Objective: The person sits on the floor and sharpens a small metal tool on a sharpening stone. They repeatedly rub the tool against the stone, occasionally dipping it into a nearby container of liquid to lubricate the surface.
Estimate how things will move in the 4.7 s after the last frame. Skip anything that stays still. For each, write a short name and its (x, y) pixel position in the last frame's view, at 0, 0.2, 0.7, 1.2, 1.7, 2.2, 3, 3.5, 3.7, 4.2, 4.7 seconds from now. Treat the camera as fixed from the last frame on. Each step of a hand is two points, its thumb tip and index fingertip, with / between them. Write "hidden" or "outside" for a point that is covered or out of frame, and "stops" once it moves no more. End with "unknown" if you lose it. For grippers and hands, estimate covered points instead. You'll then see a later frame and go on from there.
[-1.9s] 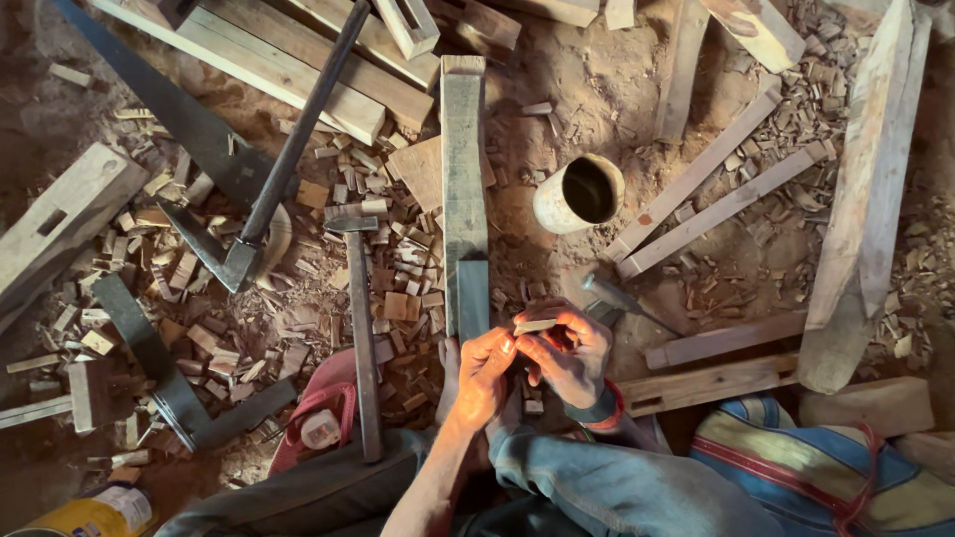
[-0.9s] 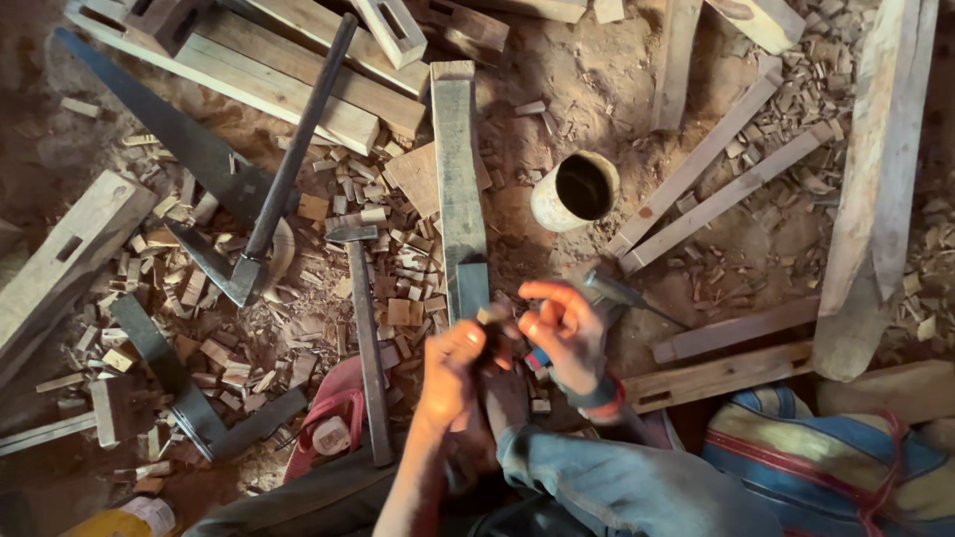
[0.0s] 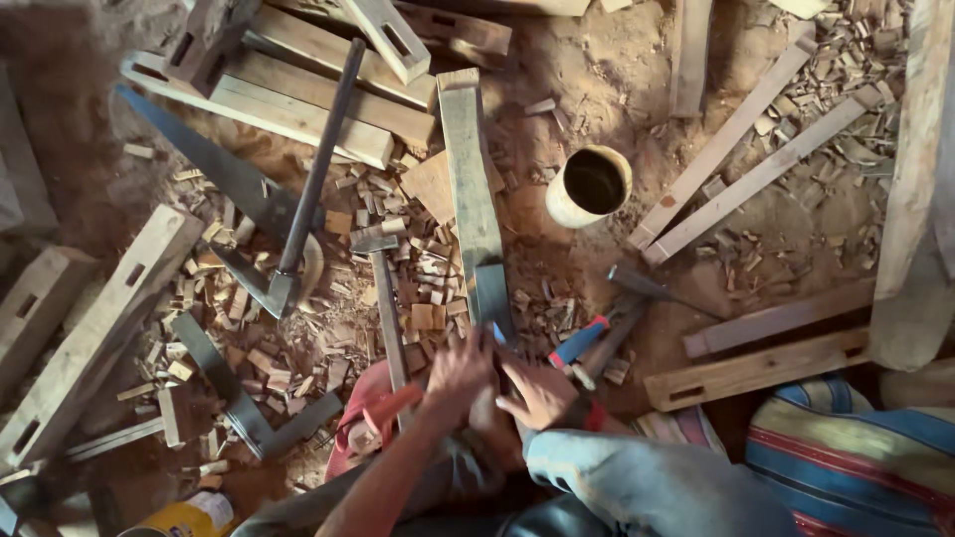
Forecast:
chisel with orange handle: (428, 380) (418, 310) (422, 331) (426, 357) (435, 373) (431, 379) (428, 330) (430, 358) (430, 331) (431, 323) (423, 302)
left hand: (481, 344)/(483, 311) (467, 306)/(464, 278) (468, 315)/(466, 300) (474, 330)/(472, 307) (486, 339)/(488, 314) (488, 344)/(489, 316) (477, 312)/(477, 289) (484, 330)/(487, 305) (484, 312)/(482, 291) (478, 302)/(482, 282) (470, 296)/(471, 280)
right hand: (492, 381)/(493, 322) (480, 351)/(483, 287) (482, 356)/(483, 300) (490, 369)/(490, 316) (495, 389)/(493, 330) (488, 384)/(487, 324) (485, 361)/(487, 300) (488, 377)/(491, 315) (487, 361)/(489, 314) (488, 358)/(492, 303) (486, 344)/(494, 305)

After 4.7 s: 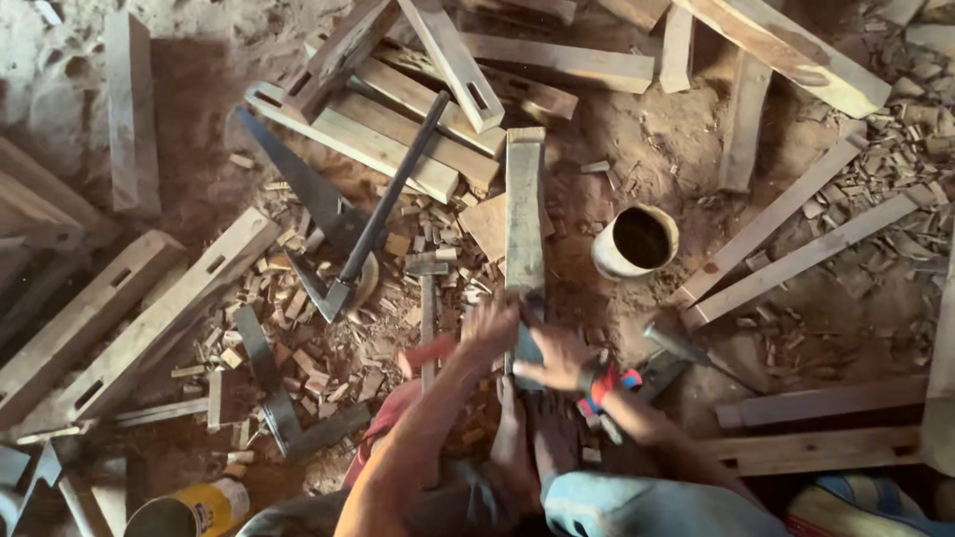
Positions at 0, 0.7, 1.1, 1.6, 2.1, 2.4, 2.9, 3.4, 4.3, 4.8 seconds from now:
chisel with orange handle: (461, 334) (460, 422) (462, 414) (461, 433) (461, 427) (459, 383) (460, 406) (456, 419) (459, 419) (459, 426)
left hand: (506, 336)/(509, 320) (508, 390)/(516, 355) (508, 386)/(512, 355) (511, 396)/(515, 359) (509, 390)/(512, 358) (504, 356)/(505, 344) (508, 377)/(513, 341) (509, 387)/(517, 355) stops
right hand: (517, 383)/(529, 346) (520, 434)/(522, 367) (516, 432)/(525, 355) (524, 446)/(529, 366) (519, 441)/(525, 362) (509, 400)/(521, 362) (520, 416)/(526, 348) (516, 412)/(522, 359) (523, 428)/(529, 355) (516, 426)/(527, 355)

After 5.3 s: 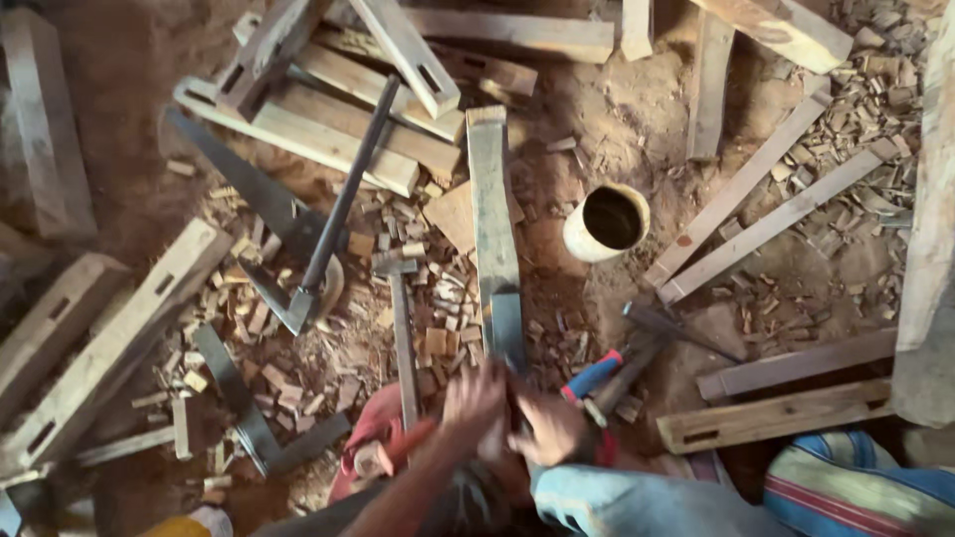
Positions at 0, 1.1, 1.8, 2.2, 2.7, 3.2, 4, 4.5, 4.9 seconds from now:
chisel with orange handle: (440, 418) (433, 335) (442, 408) (441, 410) (448, 413) (445, 401) (449, 413) (445, 422) (443, 411)
left hand: (492, 377)/(495, 346) (484, 330)/(488, 307) (495, 373)/(502, 341) (496, 372)/(505, 338) (500, 368)/(503, 337) (504, 370)/(505, 334) (502, 369)/(505, 344) (503, 378)/(507, 344) (501, 369)/(504, 342)
right hand: (503, 424)/(505, 347) (503, 379)/(507, 319) (498, 425)/(511, 349) (505, 432)/(516, 358) (507, 425)/(521, 350) (508, 410)/(520, 341) (510, 387)/(515, 320) (510, 428)/(515, 358) (508, 393)/(514, 332)

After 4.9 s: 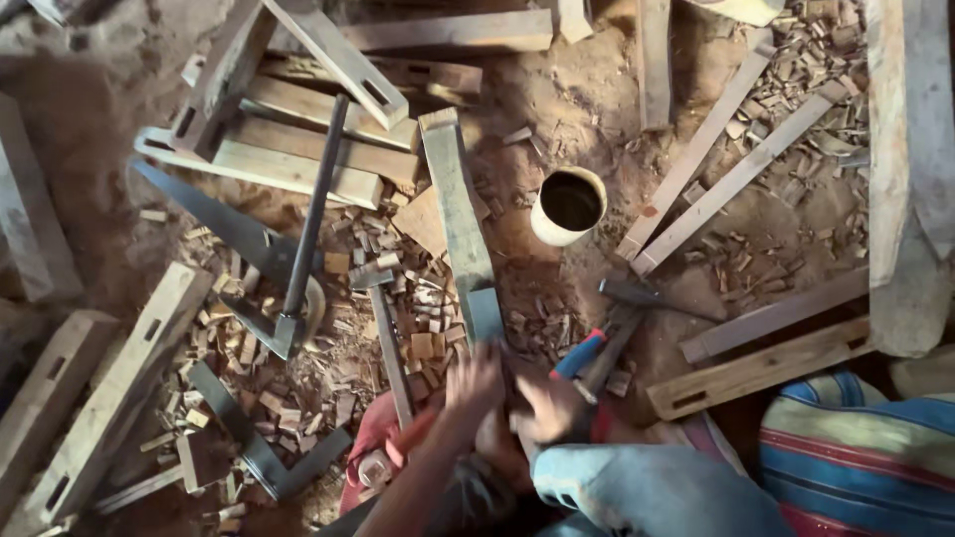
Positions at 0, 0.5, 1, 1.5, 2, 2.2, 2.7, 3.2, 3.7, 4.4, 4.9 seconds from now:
chisel with orange handle: (442, 406) (443, 414) (443, 406) (437, 390) (440, 370) (437, 378) (447, 399) (443, 416) (444, 412) (435, 353) (439, 378)
left hand: (494, 358)/(493, 332) (494, 359)/(491, 327) (495, 358)/(494, 325) (485, 354)/(485, 329) (486, 340)/(485, 320) (485, 335)/(484, 312) (491, 350)/(490, 322) (492, 369)/(494, 336) (491, 358)/(491, 329) (482, 327)/(481, 308) (485, 343)/(483, 324)
right hand: (500, 379)/(499, 320) (503, 405)/(500, 332) (502, 413)/(504, 339) (500, 395)/(498, 335) (491, 379)/(495, 314) (494, 387)/(495, 319) (492, 374)/(493, 312) (504, 424)/(507, 347) (493, 397)/(495, 327) (491, 377)/(495, 316) (492, 385)/(496, 319)

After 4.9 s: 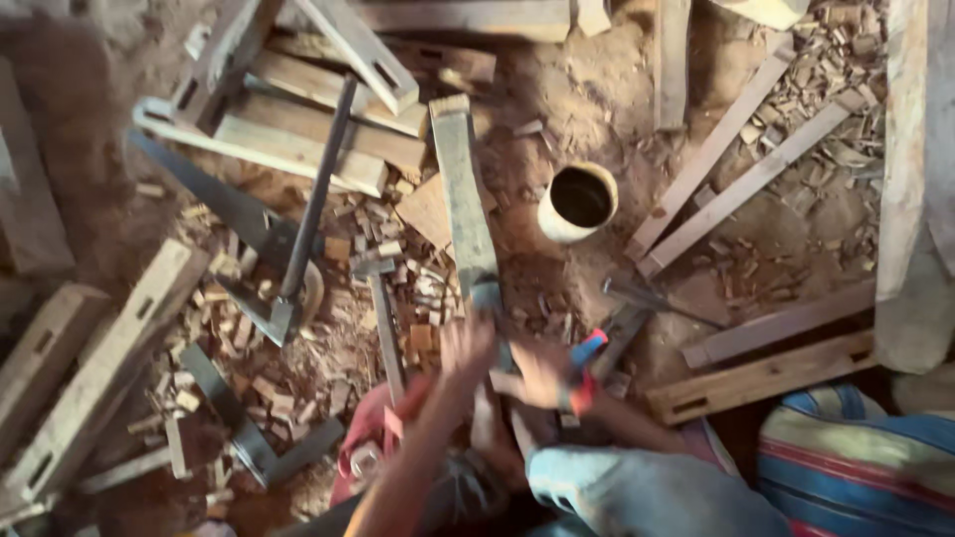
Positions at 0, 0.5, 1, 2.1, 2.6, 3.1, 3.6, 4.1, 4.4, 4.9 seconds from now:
chisel with orange handle: (437, 370) (440, 394) (439, 417) (420, 334) (422, 338) (426, 350) (430, 380) (434, 409) (431, 333) (435, 360)
left hand: (486, 337)/(484, 318) (488, 349)/(488, 323) (490, 362)/(489, 330) (473, 325)/(474, 305) (474, 318)/(471, 298) (473, 323)/(471, 301) (479, 352)/(480, 322) (490, 359)/(491, 325) (479, 311)/(480, 295) (484, 334)/(483, 306)
right hand: (492, 380)/(499, 313) (492, 389)/(500, 312) (498, 412)/(504, 331) (485, 371)/(490, 297) (485, 369)/(487, 299) (486, 378)/(486, 305) (483, 394)/(487, 324) (495, 421)/(500, 334) (493, 368)/(494, 309) (496, 387)/(499, 317)

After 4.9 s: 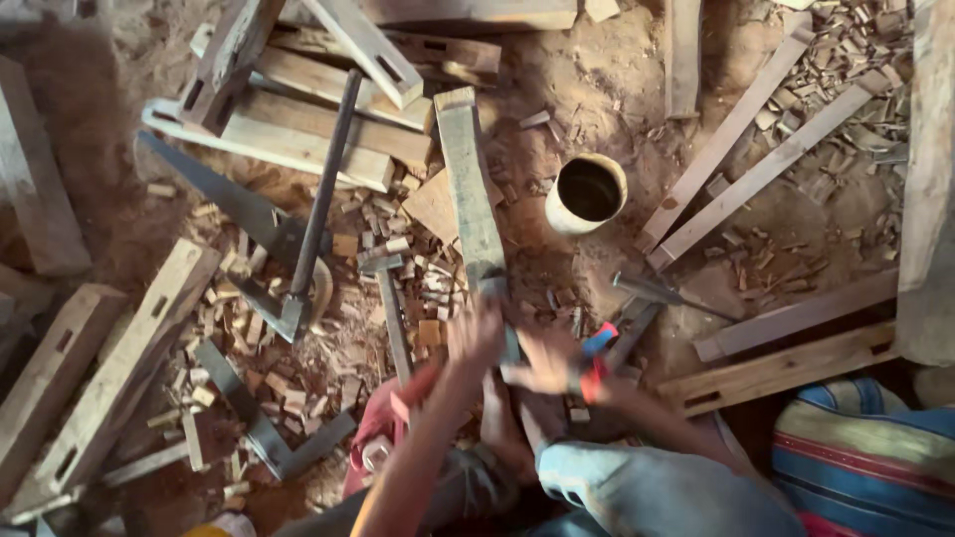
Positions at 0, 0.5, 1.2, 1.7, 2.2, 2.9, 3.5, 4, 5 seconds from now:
chisel with orange handle: (445, 355) (449, 382) (438, 332) (487, 320) (516, 349) (511, 361) (510, 367) (514, 368) (464, 383)
left hand: (493, 328)/(492, 300) (498, 348)/(498, 314) (489, 303)/(484, 279) (478, 296)/(509, 295) (503, 321)/(533, 332) (503, 336)/(534, 352) (502, 347)/(536, 359) (508, 347)/(536, 353) (527, 370)/(509, 328)
right hand: (506, 382)/(508, 312) (509, 391)/(511, 320) (487, 360)/(489, 290) (519, 294)/(506, 270) (522, 295)/(527, 303) (526, 339)/(521, 323) (531, 348)/(529, 333) (536, 346)/(535, 334) (545, 331)/(548, 289)

